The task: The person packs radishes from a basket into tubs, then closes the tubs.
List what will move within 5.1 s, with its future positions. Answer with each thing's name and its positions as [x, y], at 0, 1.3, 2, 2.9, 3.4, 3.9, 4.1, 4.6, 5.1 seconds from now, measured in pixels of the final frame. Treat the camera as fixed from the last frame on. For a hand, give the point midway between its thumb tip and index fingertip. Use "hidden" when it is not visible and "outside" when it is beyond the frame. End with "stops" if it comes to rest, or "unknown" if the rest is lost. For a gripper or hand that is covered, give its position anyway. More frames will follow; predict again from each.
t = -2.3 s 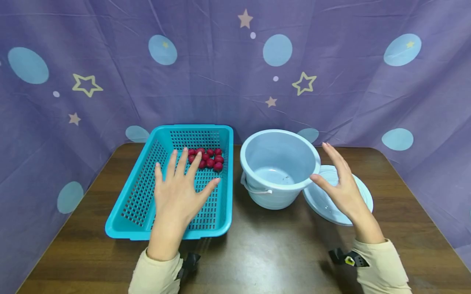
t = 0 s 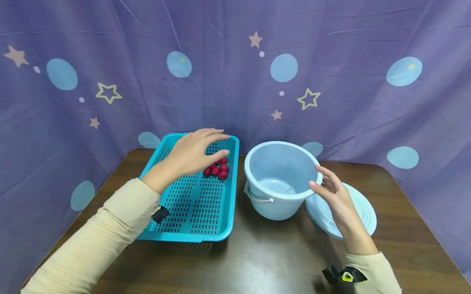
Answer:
red radish: [200, 164] [200, 164] [200, 164] [201, 165] [201, 164] [203, 163] [201, 162] [203, 153] [215, 153]
left hand: [223, 145] [211, 150] [203, 158] [197, 166] [198, 167] [200, 166] [199, 165] [199, 155] [213, 155]

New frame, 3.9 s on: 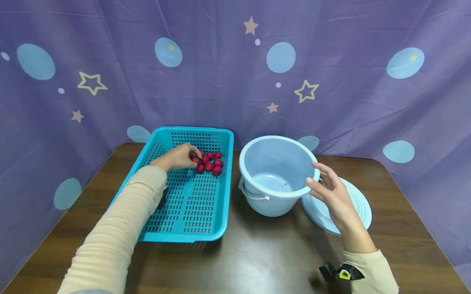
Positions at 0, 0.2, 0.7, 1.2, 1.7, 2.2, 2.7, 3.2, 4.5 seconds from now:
red radish: [196, 160] [193, 158] [194, 150] [208, 151] [223, 146] [238, 145] [248, 149] [259, 157] hidden
left hand: [193, 162] [191, 161] [192, 151] [206, 151] [222, 147] [238, 147] [248, 152] [260, 159] [254, 167]

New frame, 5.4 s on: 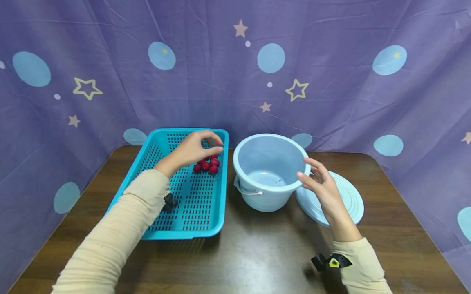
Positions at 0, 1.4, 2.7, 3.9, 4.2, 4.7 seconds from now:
red radish: [197, 167] [198, 165] [207, 154] [236, 145] [243, 149] [244, 157]
left hand: [217, 148] [197, 164] [204, 155] [234, 148] [240, 151] [242, 159]

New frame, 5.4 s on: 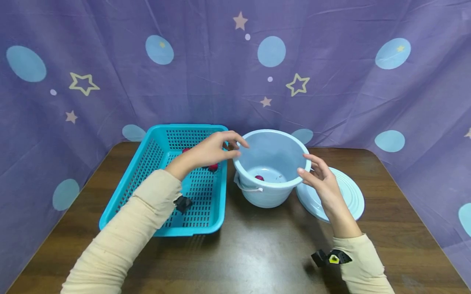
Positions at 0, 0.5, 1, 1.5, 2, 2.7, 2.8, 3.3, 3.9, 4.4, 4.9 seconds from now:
red radish: [205, 163] [205, 163] [205, 163] [205, 163] [205, 162] [205, 160] [205, 159] [209, 156] [216, 145] [230, 141] [244, 150]
left hand: [239, 151] [220, 142] [204, 149] [201, 156] [203, 163] [203, 162] [204, 161] [208, 158] [215, 148] [229, 144] [243, 154]

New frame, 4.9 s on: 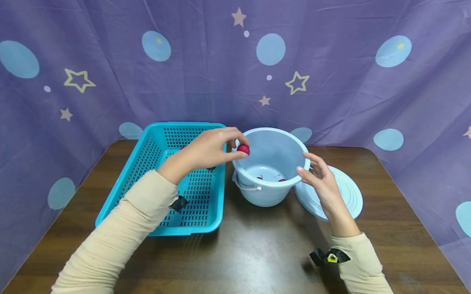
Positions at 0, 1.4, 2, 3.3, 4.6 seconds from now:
red radish: [243, 149] [265, 180] hidden hidden hidden
left hand: [241, 154] [239, 158] [218, 146] [209, 160] [207, 162]

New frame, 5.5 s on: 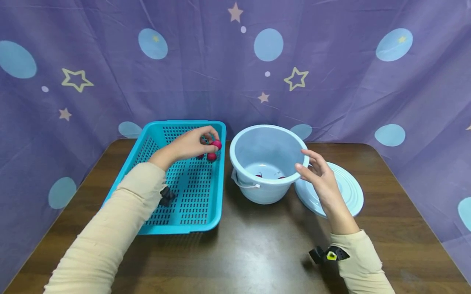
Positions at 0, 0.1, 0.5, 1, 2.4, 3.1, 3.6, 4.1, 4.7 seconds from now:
red radish: [216, 145] [217, 143] [222, 134] [233, 134] [241, 147] [251, 168] stops
left hand: [213, 144] [213, 142] [219, 134] [231, 135] [236, 146] [217, 137] [201, 135] [187, 137] [181, 144]

